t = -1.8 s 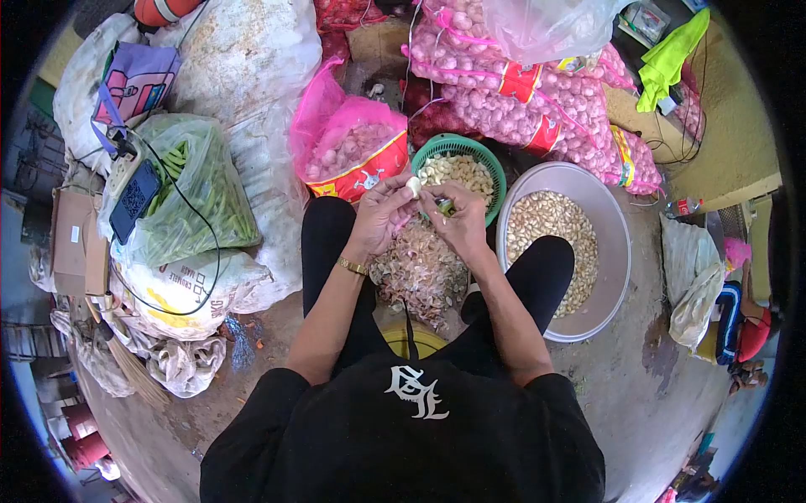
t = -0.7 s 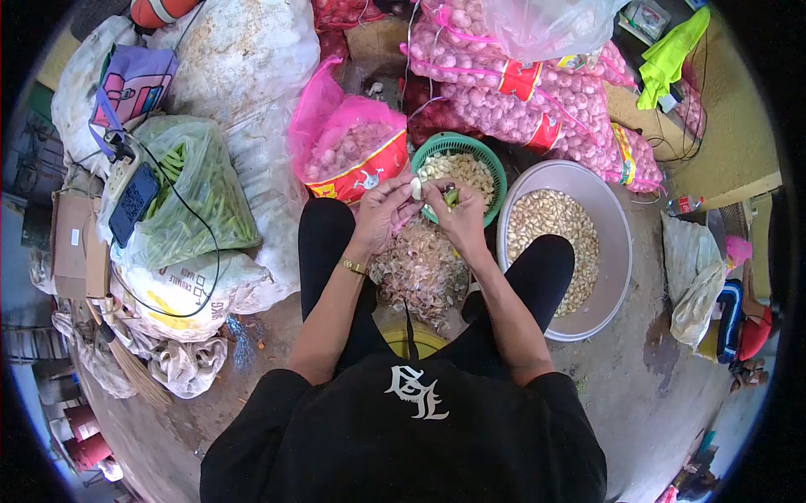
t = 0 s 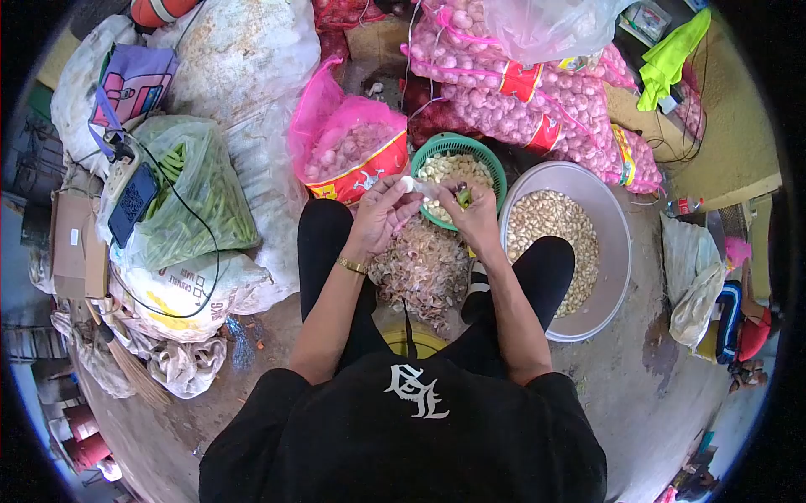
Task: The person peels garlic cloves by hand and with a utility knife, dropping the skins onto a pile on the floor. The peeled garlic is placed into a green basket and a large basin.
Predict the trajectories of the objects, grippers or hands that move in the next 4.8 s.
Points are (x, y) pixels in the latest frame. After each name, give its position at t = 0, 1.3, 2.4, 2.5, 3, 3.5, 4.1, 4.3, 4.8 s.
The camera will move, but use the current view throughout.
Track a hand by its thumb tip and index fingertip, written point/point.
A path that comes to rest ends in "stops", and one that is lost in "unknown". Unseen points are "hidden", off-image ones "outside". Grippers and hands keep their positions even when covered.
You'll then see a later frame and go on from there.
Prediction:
yellow utility knife: (463, 196) (442, 223) (439, 196) (439, 197) (437, 200) (442, 193) (438, 197) stops
garlic clove: (407, 184) (394, 177) (415, 197) (415, 198) (416, 191) (417, 195) (416, 200) (415, 199) (414, 192)
left hand: (399, 181)/(405, 178) (379, 177)/(394, 166) (403, 189)/(417, 186) (404, 191)/(417, 189) (401, 190)/(413, 187) (404, 187)/(417, 187) (405, 191)/(416, 191) (404, 190)/(414, 190) (405, 190)/(416, 182)
right hand: (444, 188)/(442, 186) (425, 234)/(430, 212) (427, 205)/(436, 194) (427, 204)/(437, 197) (421, 204)/(433, 202) (425, 198)/(444, 194) (424, 204)/(438, 201) (422, 203)/(432, 202) (423, 206)/(441, 203)

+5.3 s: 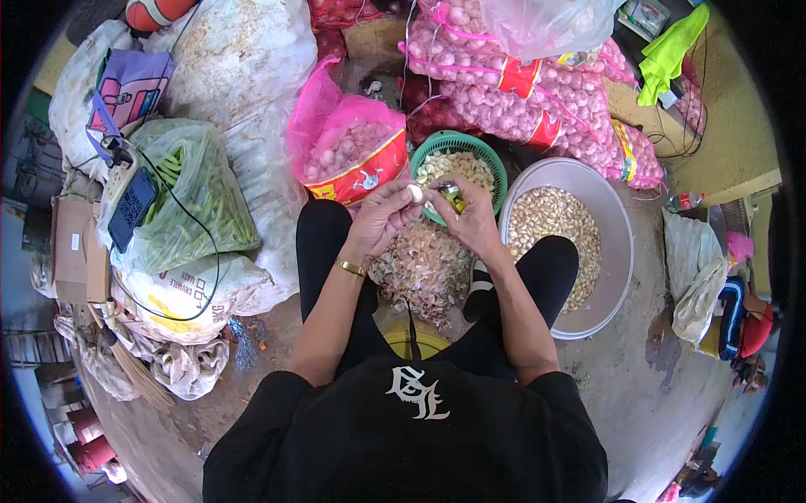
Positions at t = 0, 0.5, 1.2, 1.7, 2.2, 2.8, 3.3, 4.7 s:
yellow utility knife: (455, 199) (452, 195) (443, 189) (450, 184) (440, 188) (436, 189) (438, 193) (440, 184)
garlic clove: (416, 192) (419, 189) (418, 186) (415, 184) (415, 183) (416, 184) (418, 192) (404, 178)
left hand: (404, 191)/(414, 182) (415, 194)/(416, 181) (415, 194)/(416, 186) (409, 189)/(410, 176) (411, 191)/(411, 177) (409, 191)/(413, 181) (415, 201)/(420, 182) (400, 179)/(403, 169)
right hand: (429, 201)/(438, 187) (429, 194)/(431, 189) (422, 192)/(429, 189) (433, 179)/(438, 175) (424, 190)/(431, 182) stops

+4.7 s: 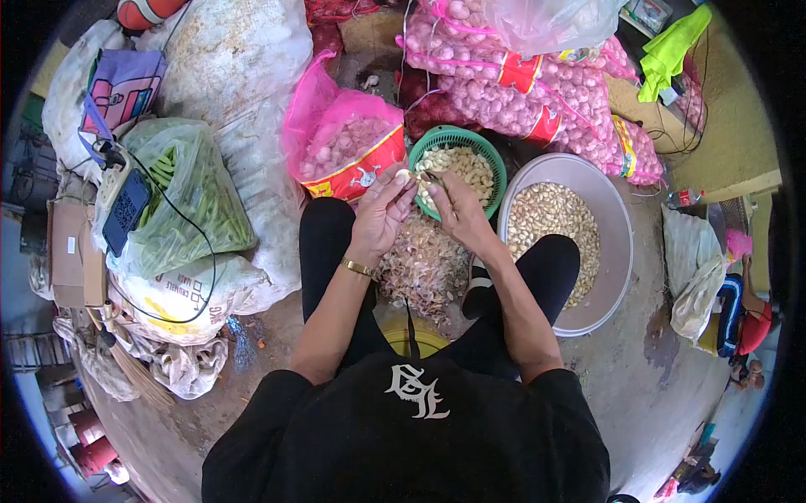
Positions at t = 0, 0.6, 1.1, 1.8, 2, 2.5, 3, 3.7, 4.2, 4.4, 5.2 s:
yellow utility knife: (440, 184) (435, 191) (435, 191) (434, 191) (435, 191) (435, 189) (434, 189) (436, 196) (450, 216) (451, 213) (460, 217)
garlic clove: (403, 177) (410, 177) (411, 176) (412, 177) (412, 177) (412, 177) (410, 176) (413, 186) (413, 183) (418, 185) (397, 178)
left hand: (398, 177)/(402, 167) (400, 178)/(407, 173) (401, 179)/(406, 174) (404, 181)/(408, 174) (403, 180)/(409, 174) (404, 179)/(407, 173) (402, 179)/(405, 175) (402, 183)/(414, 175) (402, 179)/(411, 171) (406, 182)/(417, 173) (387, 179)/(394, 168)
right hand: (429, 192)/(431, 177) (424, 194)/(420, 170) (424, 194)/(418, 170) (428, 193)/(416, 172) (429, 193)/(418, 174) (427, 192)/(416, 173) (426, 186)/(418, 169) (427, 192)/(417, 177) (436, 182)/(421, 180) (440, 178)/(425, 185) (452, 188)/(444, 187)

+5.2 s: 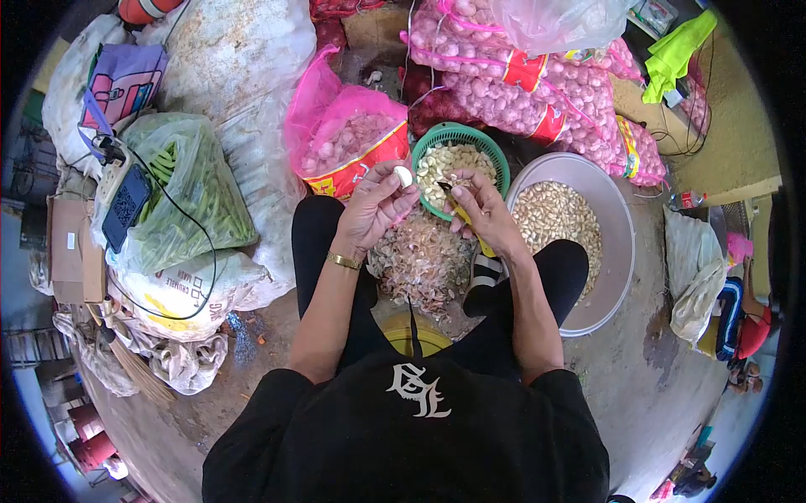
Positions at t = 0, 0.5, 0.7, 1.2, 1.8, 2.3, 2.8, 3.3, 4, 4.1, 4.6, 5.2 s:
yellow utility knife: (465, 216) (452, 215) (451, 221) (446, 220) (456, 201) (458, 200) (463, 195) (503, 167) (568, 292) (595, 324) (638, 337) (585, 276)
garlic clove: (402, 176) (399, 172) (399, 174) (401, 176) (418, 188) (420, 185) (424, 180) (477, 148) hidden hidden hidden hidden
left hand: (391, 177)/(399, 165) (393, 177)/(397, 160) (396, 181)/(396, 159) (404, 188)/(399, 167) (424, 201)/(419, 179) (413, 186)/(420, 173) (414, 182)/(419, 173) (473, 147)/(476, 141) (550, 245)/(552, 230) (585, 278)/(587, 265) (635, 298)/(638, 287) (554, 250)/(557, 248)
right hand: (457, 187)/(449, 185) (437, 212)/(436, 205) (431, 230)/(431, 211) (432, 229)/(440, 221) (426, 189)/(426, 191) (430, 189)/(430, 195) (433, 186)/(431, 181) (497, 157)/(493, 157) (574, 258)/(562, 253) (604, 294)/(591, 287) (650, 313)/(639, 310) (588, 258)/(581, 258)

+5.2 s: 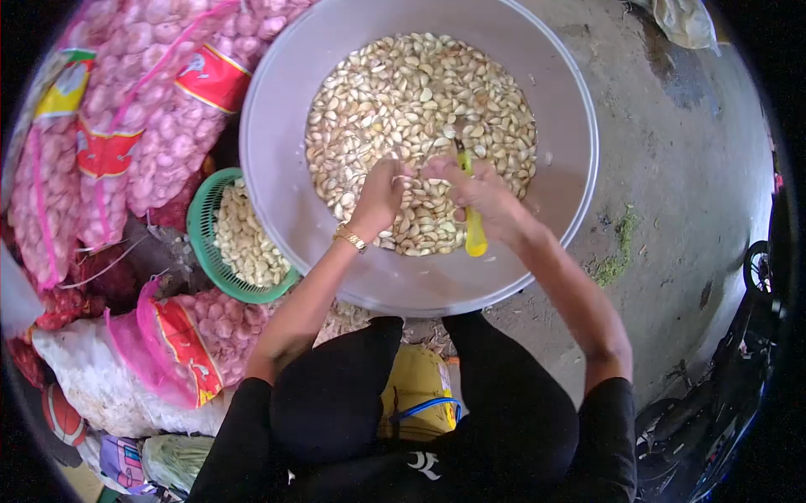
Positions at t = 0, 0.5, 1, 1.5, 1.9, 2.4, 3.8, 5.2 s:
yellow utility knife: (470, 196) (481, 200) (522, 171) (532, 173) (513, 121) (513, 128) (494, 112) (481, 102)
handful of unpeeled garlic cloves: hidden hidden hidden hidden hidden hidden (428, 153) (411, 146)
left hand: (402, 182)/(404, 170) (399, 182)/(395, 185) (448, 157)/(448, 146) (461, 143)/(460, 145) (449, 142)/(458, 143) (447, 144)/(450, 136) (429, 129)/(440, 132) (404, 120)/(417, 124)
right hand: (439, 165)/(434, 173) (450, 186)/(449, 189) (499, 154)/(505, 148) (513, 154)/(518, 152) (504, 125)/(510, 112) (501, 129)/(507, 123) (486, 116)/(496, 111) (463, 109)/(469, 96)

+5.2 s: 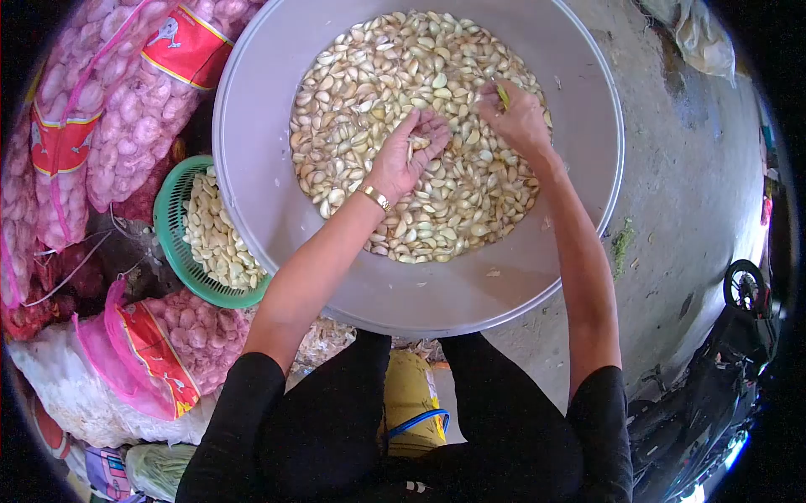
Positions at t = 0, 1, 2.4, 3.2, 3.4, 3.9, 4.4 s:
yellow utility knife: (506, 101) (469, 82) (385, 98) (453, 138) (467, 181) (422, 189) (432, 176)
handful of unpeeled garlic cloves: (419, 142) (393, 149) (371, 179) (382, 174) (367, 169) (362, 166) (389, 185)
left hand: (415, 110)/(429, 116) (383, 117)/(402, 127) (368, 152)/(384, 153) (369, 149)/(387, 150) (355, 140)/(367, 157) (348, 137)/(363, 145) (383, 150)/(395, 162)
right hand: (485, 106)/(492, 91) (433, 80)/(439, 67) (371, 100)/(359, 85) (412, 155)/(419, 145) (450, 182)/(454, 176) (411, 194)/(405, 176) (402, 173)/(405, 166)

